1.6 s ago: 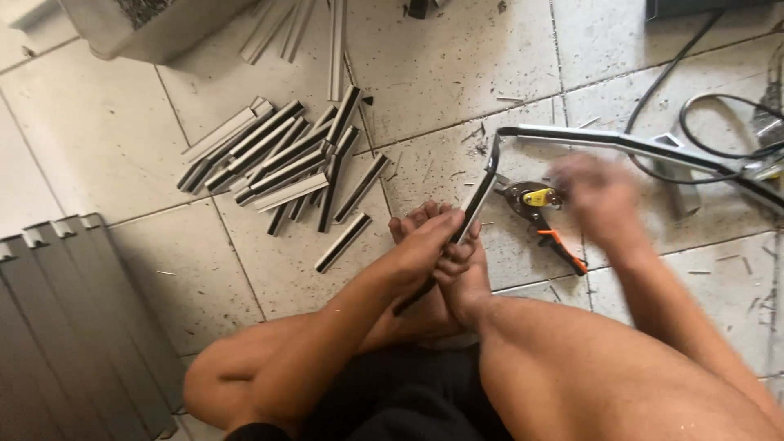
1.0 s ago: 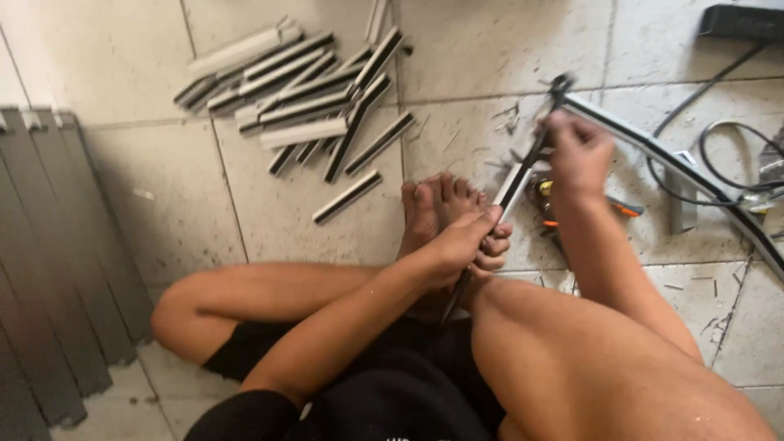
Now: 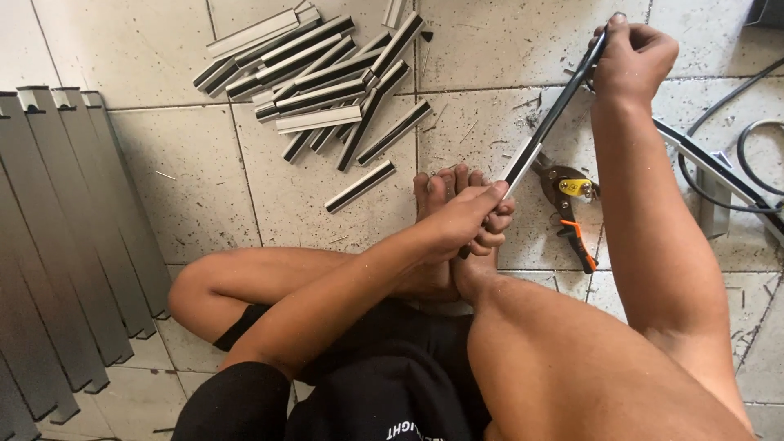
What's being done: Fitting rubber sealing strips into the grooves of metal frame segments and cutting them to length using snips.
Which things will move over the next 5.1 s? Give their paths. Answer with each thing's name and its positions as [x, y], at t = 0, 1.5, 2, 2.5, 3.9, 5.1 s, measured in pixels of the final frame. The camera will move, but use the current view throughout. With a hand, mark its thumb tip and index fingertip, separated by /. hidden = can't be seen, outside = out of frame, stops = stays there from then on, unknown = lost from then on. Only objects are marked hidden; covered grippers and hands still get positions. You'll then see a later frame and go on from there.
orange-handled snips: [572, 196] [572, 196] [572, 196] [572, 196] [543, 222] [545, 231]
long black rubber sealing strip: [600, 43] [551, 48] [546, 49] [548, 47] [540, 46] [538, 40]
short aluminium frame segment: [508, 184] [515, 171] [518, 169] [513, 171] [445, 197] [449, 207]
left hand: [505, 184]/[503, 213] [517, 162]/[521, 192] [520, 163]/[525, 191] [516, 160]/[529, 186] [458, 191]/[469, 173] [465, 200]/[471, 210]
right hand: [622, 19]/[610, 32] [542, 94]/[537, 100] [542, 87]/[533, 92] [537, 95]/[533, 97] [576, 281]/[573, 227] [576, 270]/[581, 260]

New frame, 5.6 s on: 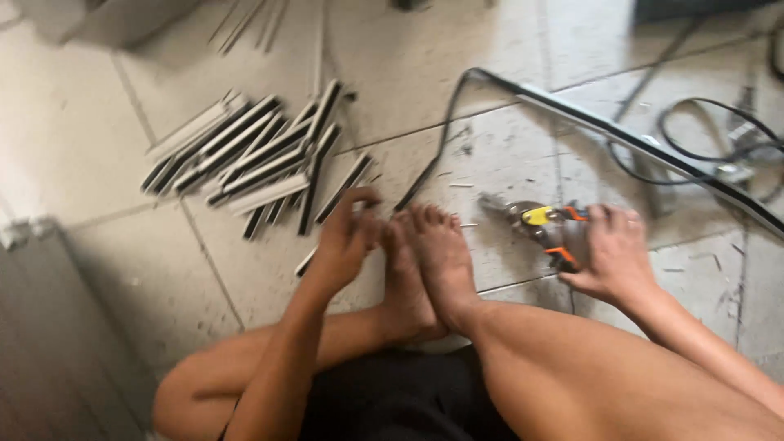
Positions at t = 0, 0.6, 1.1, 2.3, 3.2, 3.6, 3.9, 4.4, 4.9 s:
long black rubber sealing strip: [468, 76] [481, 64] [494, 160] [529, 100] [473, 81] [475, 84] [484, 79] [480, 88] [464, 93]
short aluminium frame segment: [355, 227] [329, 163] hidden hidden hidden hidden hidden hidden hidden
short aluminium frame segment: [561, 110] [569, 105] [631, 214] [415, 205] [412, 248] [405, 240] [406, 236] [402, 229] [392, 213]
left hand: [372, 218]/[377, 200] [329, 177]/[334, 167] [658, 240]/[612, 230] [442, 190]/[443, 209] [442, 199]/[447, 219] [431, 188]/[438, 211] [433, 184]/[439, 209] [425, 186]/[436, 204] [413, 194]/[426, 202]
right hand: [564, 270]/[590, 208] [628, 142]/[639, 133] [625, 233]/[639, 224] [574, 73]/[603, 67] [465, 138]/[446, 145] [433, 178]/[438, 177] [437, 171]/[442, 171] [459, 177]/[453, 161] [569, 288]/[593, 206]

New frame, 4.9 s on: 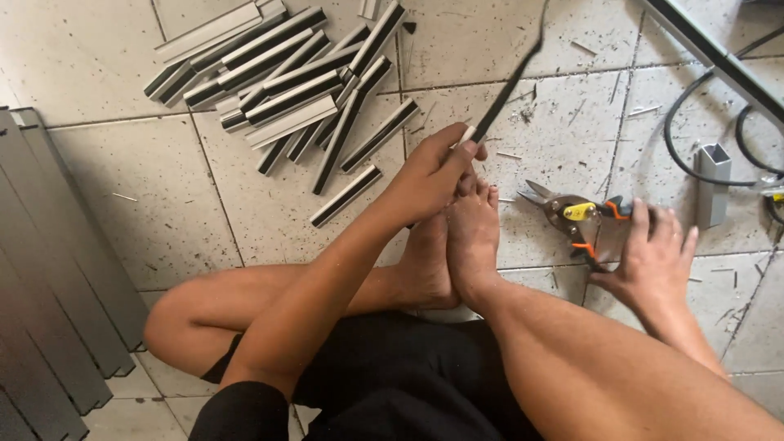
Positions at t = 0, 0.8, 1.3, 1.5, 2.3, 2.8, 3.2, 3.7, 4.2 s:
orange-handled snips: [581, 218] [564, 196] [560, 198] [558, 199] [569, 191] [557, 217] stops
long black rubber sealing strip: [539, 43] [544, 53] [554, 59] [542, 56] outside outside outside [567, 43] [667, 194]
short aluminium frame segment: [447, 165] [449, 178] [450, 179] [449, 179] [450, 176] [396, 144] [404, 117] [387, 129] [387, 129]
short aluminium frame segment: [686, 31] [686, 31] [686, 31] [686, 31] [686, 31] [686, 31] [686, 31] [682, 115] [655, 210]
short aluminium frame segment: hidden hidden hidden hidden [778, 89] [778, 89] [778, 89] [775, 169] outside
left hand: [470, 148]/[481, 161] [470, 157]/[475, 181] [473, 163]/[474, 185] [473, 161]/[473, 185] [465, 168]/[485, 130] [437, 118]/[457, 114] [433, 125]/[442, 113] [624, 156]/[676, 92] [713, 191]/[689, 199]
right hand: [591, 279]/[641, 199] [600, 254]/[603, 194] [592, 253]/[597, 199] [587, 236]/[593, 211] [588, 236]/[605, 204] [626, 237]/[657, 211] [753, 77]/outside [695, 149]/[717, 168] [773, 196]/[735, 203]

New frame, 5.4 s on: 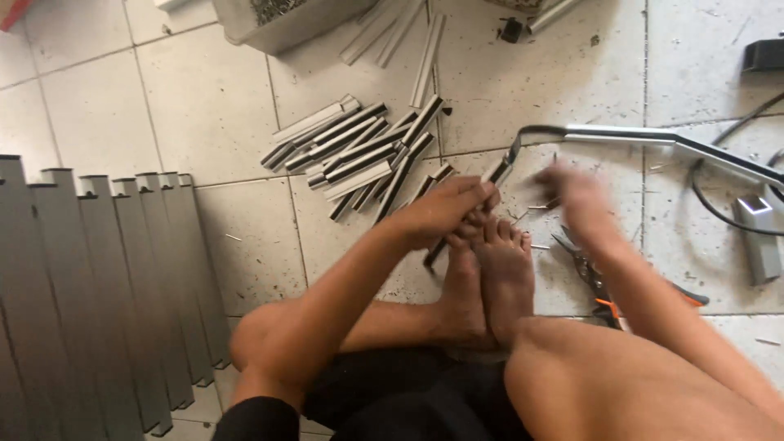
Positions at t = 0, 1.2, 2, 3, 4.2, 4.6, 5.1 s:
orange-handled snips: [593, 277] [593, 277] [593, 277] [593, 277] [593, 277] [601, 267] [558, 223]
long black rubber sealing strip: [527, 131] [531, 100] [523, 95] [513, 111] [489, 97] [501, 85] [500, 94]
short aluminium frame segment: [475, 202] [489, 202] [490, 210] [491, 226] [459, 217] [455, 202] [447, 206]
left hand: [491, 183]/[490, 205] [496, 191]/[500, 212] [479, 186]/[500, 213] [485, 200]/[501, 223] [459, 189]/[467, 173] [461, 175]/[473, 192] [457, 178]/[463, 201]
right hand: [555, 174]/[526, 174] [514, 134]/[517, 130] [505, 151]/[511, 145] [501, 155]/[510, 149] [553, 234]/[592, 187] [472, 257]/[472, 222] [562, 245]/[564, 190]

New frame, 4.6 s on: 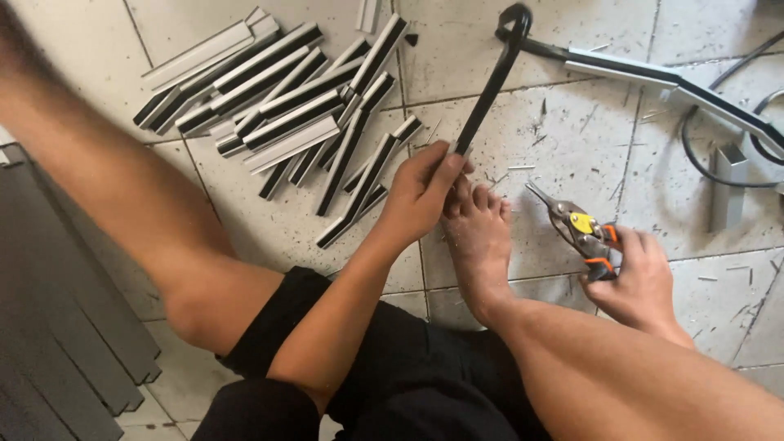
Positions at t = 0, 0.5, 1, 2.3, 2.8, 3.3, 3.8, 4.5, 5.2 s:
orange-handled snips: [584, 232] [556, 195] [541, 195] [589, 156] [570, 180] stops
long black rubber sealing strip: [517, 18] [521, 37] [524, 58] [465, 22] [465, 22] [436, 127] [458, 134] [682, 176] [606, 41]
short aluminium frame segment: [439, 181] [431, 189] [434, 192] [435, 175] [369, 160] stops
short aluminium frame segment: [622, 67] [622, 67] [622, 67] [622, 67] [622, 67] [579, 155] [574, 185] [492, 190] [504, 154]
left hand: [454, 155]/[468, 174] [452, 164]/[459, 192] [457, 181]/[460, 197] [438, 158]/[455, 147] [380, 134]/[395, 113] [569, 176]/[577, 112] [594, 212]/[594, 198] [506, 207]/[494, 224] [514, 165]/[514, 188]
right hand: [451, 234]/[452, 194] [572, 237]/[581, 170] [570, 242]/[571, 185] [448, 236]/[429, 221] [446, 221]/[425, 208] [567, 182]/[572, 149] [645, 194]/[633, 185] [753, 136]/[754, 156] [554, 90]/[531, 108]

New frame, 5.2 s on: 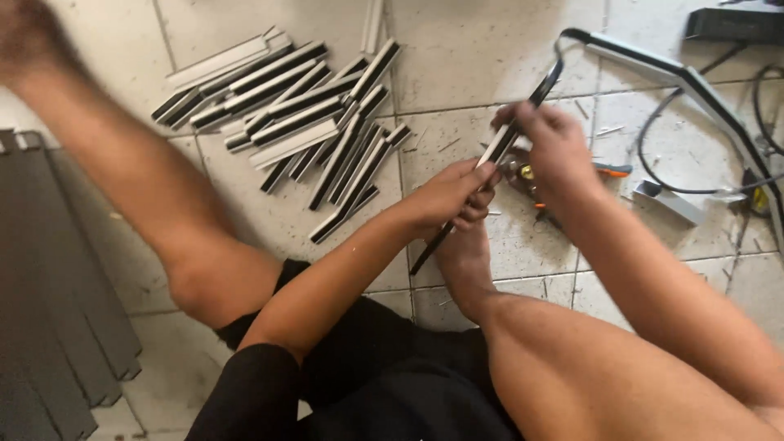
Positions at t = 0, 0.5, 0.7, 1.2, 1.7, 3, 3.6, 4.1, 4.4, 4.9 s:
long black rubber sealing strip: [557, 61] [535, 30] [539, 35] [537, 34] [533, 32] [537, 34] [545, 57] [528, 49] [529, 40] [537, 36]
short aluminium frame segment: [484, 165] [464, 144] [469, 139] [469, 138] [469, 134] [472, 141] [451, 176] [442, 176] stops
left hand: [491, 167]/[492, 188] [469, 147]/[471, 163] [473, 147]/[473, 165] [473, 143]/[472, 165] [471, 139]/[472, 164] [472, 144]/[476, 171] [470, 148]/[480, 177] [463, 142]/[476, 163] [460, 147]/[466, 160] [459, 157]/[455, 162]
right hand: [522, 105]/[504, 120] [503, 94]/[499, 92] [499, 96]/[504, 92] [507, 82]/[512, 82] [505, 76]/[514, 75] [506, 88]/[512, 83] [489, 133]/[490, 138] [508, 169]/[520, 131] [549, 231]/[569, 161] [553, 236]/[543, 179]

